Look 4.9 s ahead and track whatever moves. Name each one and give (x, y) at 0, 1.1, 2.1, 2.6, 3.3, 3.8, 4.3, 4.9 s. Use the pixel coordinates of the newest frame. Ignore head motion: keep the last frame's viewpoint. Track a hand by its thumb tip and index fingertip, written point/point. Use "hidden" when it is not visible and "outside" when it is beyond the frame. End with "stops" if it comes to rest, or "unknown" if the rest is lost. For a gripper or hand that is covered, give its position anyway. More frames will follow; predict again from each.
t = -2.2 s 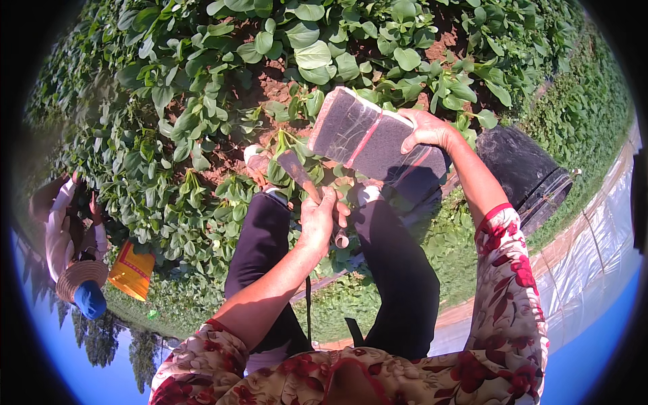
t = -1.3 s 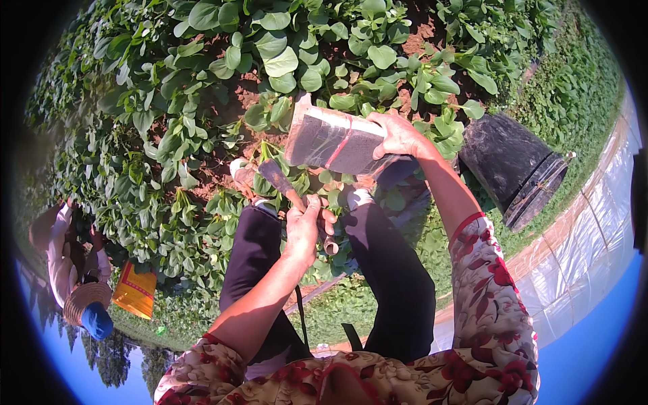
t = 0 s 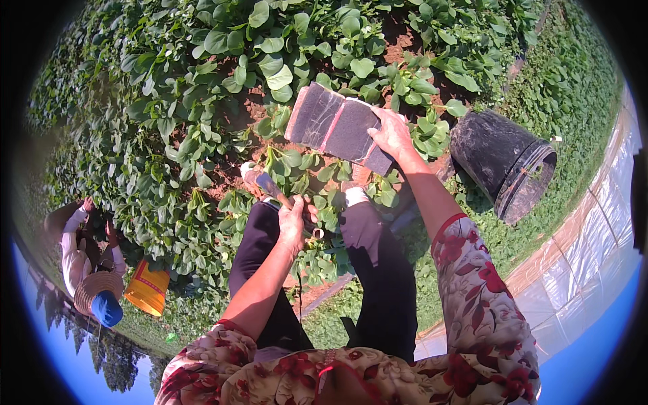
striped foam block stool: (339, 126) (369, 135) stops
metal weeding knife: (285, 200) (454, 276) (443, 269) (470, 274) outside hidden hidden (573, 40)
black plastic bucket: (503, 164) (503, 164) (503, 164) (503, 164) (503, 164) (501, 161) (508, 156) (567, 139)
left hand: (299, 195)/(306, 200) (408, 284)/(410, 280) unknown
right hand: (366, 136)/(371, 111) (435, 297)/(445, 283) (431, 287)/(436, 276) (465, 282)/(467, 272) (551, 135)/(551, 132) (532, 179)/(525, 181) (533, 181)/(531, 186) (594, 165)/(593, 168)

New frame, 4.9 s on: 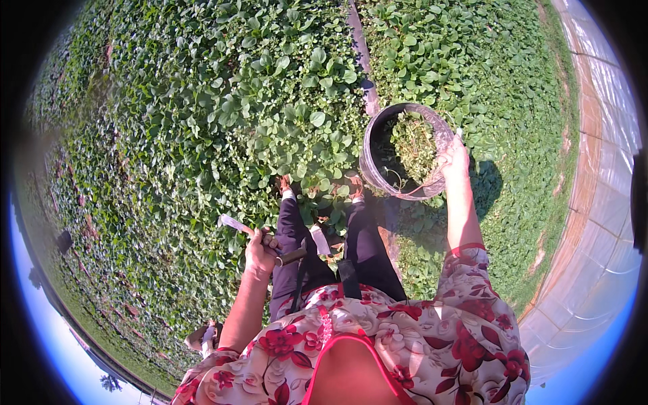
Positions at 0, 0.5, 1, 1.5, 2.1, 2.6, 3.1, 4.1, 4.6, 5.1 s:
metal weeding knife: (258, 235) (249, 255) (255, 236) (251, 205) (288, 168) (333, 139) (415, 177) (400, 194) (396, 195) (393, 196)
black plastic bucket: (407, 151) (382, 84) (385, 82) (330, 78) stops
left hand: (255, 228)/(264, 230) (242, 247)/(252, 246) (252, 229)/(262, 229) (251, 199)/(260, 199) (287, 165)/(300, 165) (280, 173)/(287, 160) (309, 169)/(318, 168) (362, 173)/(363, 170) (378, 174)/(382, 171) (371, 175)/(374, 175)
right hand: (454, 135)/(451, 142) (427, 71)/(423, 77) (436, 82)/(435, 84) (372, 174)/(373, 170) (308, 179)/(301, 164) (348, 143)/(348, 143) (416, 178)/(418, 186) (405, 202)/(406, 200) (400, 205)/(400, 199) (394, 210)/(396, 204)

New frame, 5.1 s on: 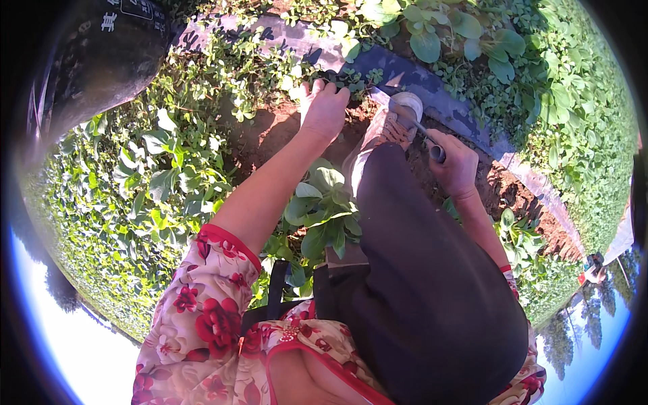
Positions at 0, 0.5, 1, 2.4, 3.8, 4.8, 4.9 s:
metal weeding knife: (410, 118) (412, 121) (405, 123) (400, 123) (362, 119) (348, 116) (340, 110)
bunch of small weeds: (309, 79) (309, 79) (327, 79) (307, 83) (286, 77) (289, 95) (286, 94)
left hand: (338, 105)/(341, 100) (372, 100)/(351, 86) (358, 94)/(356, 95) (324, 100)/(319, 94) (294, 110)/(296, 99) (291, 121)/(293, 107) (292, 119)/(295, 103)
right hand: (435, 149)/(430, 133) (428, 152)/(428, 139) (422, 158)/(419, 137) (421, 149)/(421, 141) (381, 138)/(381, 135) (363, 134)/(357, 121) (355, 127)/(348, 116)

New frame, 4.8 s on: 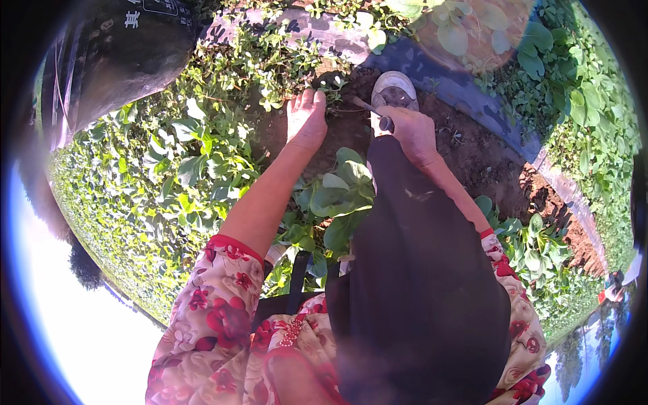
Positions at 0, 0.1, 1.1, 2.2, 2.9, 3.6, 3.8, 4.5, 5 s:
metal weeding knife: (370, 108) (362, 103) (371, 110) (356, 107) (365, 121) (382, 89) (366, 91) (345, 85) (335, 75)
bunch of small weeds: (312, 88) (309, 87) (305, 98) (304, 103) (317, 105) (314, 65) (306, 68) (276, 58) (274, 52)
left hand: (315, 114)/(317, 100) (316, 112)/(318, 96) (309, 118)/(299, 98) (305, 121)/(302, 111) (327, 130)/(326, 102) (336, 74)/(333, 55) (324, 83)/(321, 66) (288, 84)/(288, 72) (290, 74)/(295, 56)
right hand: (385, 127)/(379, 114) (377, 120)/(370, 108) (395, 136)/(389, 122) (378, 127)/(373, 113) (400, 149)/(388, 132) (400, 105)/(396, 92) (388, 116)/(382, 98) (372, 104)/(368, 92) (361, 97)/(353, 84)

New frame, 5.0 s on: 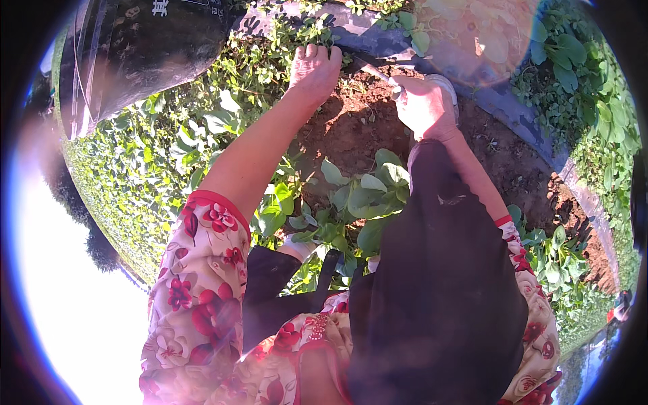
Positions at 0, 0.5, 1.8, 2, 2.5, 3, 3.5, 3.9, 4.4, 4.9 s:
metal weeding knife: (377, 73) (355, 60) (342, 59) (385, 91) (369, 89) (349, 97) (330, 88) (327, 84) (332, 92) (324, 90)
bunch of small weeds: (312, 45) (302, 41) (292, 71) (287, 74) (288, 79) (286, 89) (279, 81) (284, 108) (265, 95) (264, 119)
left hand: (328, 69)/(333, 51) (323, 64)/(319, 52) (308, 91)/(312, 78) (305, 97)/(307, 83) (305, 96)/(308, 88) (294, 110)/(302, 99) (290, 96)/(293, 87) (296, 126)/(301, 116) (281, 118)/(272, 90) (273, 134)/(269, 124)
right hand: (403, 97)/(396, 83) (373, 76)/(366, 66) (370, 76)/(360, 63) (418, 113)/(409, 98) (400, 110)/(385, 96) (377, 111)/(366, 102) (352, 98)/(341, 89) (350, 93)/(345, 91) (365, 106)/(356, 99) (355, 100)/(343, 91)

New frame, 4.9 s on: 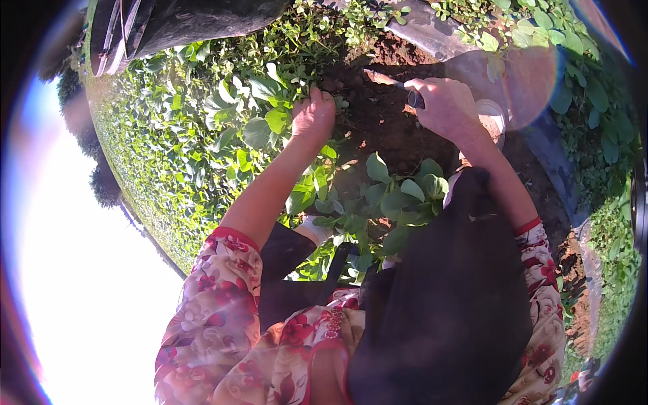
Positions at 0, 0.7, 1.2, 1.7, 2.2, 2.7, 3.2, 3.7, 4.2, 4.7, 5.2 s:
metal weeding knife: (393, 83) (361, 87) (357, 84) (390, 103) (358, 95) (394, 113) (371, 113) (402, 100) (406, 112) (386, 117) (371, 122)
bunch of small weeds: (316, 91) (314, 87) (318, 89) (315, 99) (318, 107) (336, 121) (326, 125) (330, 114) (327, 131) (327, 127) (317, 132)
left hand: (321, 109)/(319, 98) (329, 95)/(320, 92) (325, 105)/(320, 94) (321, 114)/(320, 105) (336, 129)/(338, 115) (362, 157)/(357, 144) (347, 150)/(345, 139) (347, 133)/(338, 119) (351, 155)/(349, 140) (347, 147)/(348, 136) (332, 142)/(325, 130)
right hand: (421, 104)/(412, 90) (374, 99)/(373, 94) (378, 95)/(370, 87) (424, 122)/(412, 109) (378, 107)/(371, 100) (424, 130)/(416, 121) (387, 122)/(381, 114) (427, 105)/(418, 98) (434, 122)/(425, 113) (407, 124)/(399, 117) (387, 128)/(382, 124)

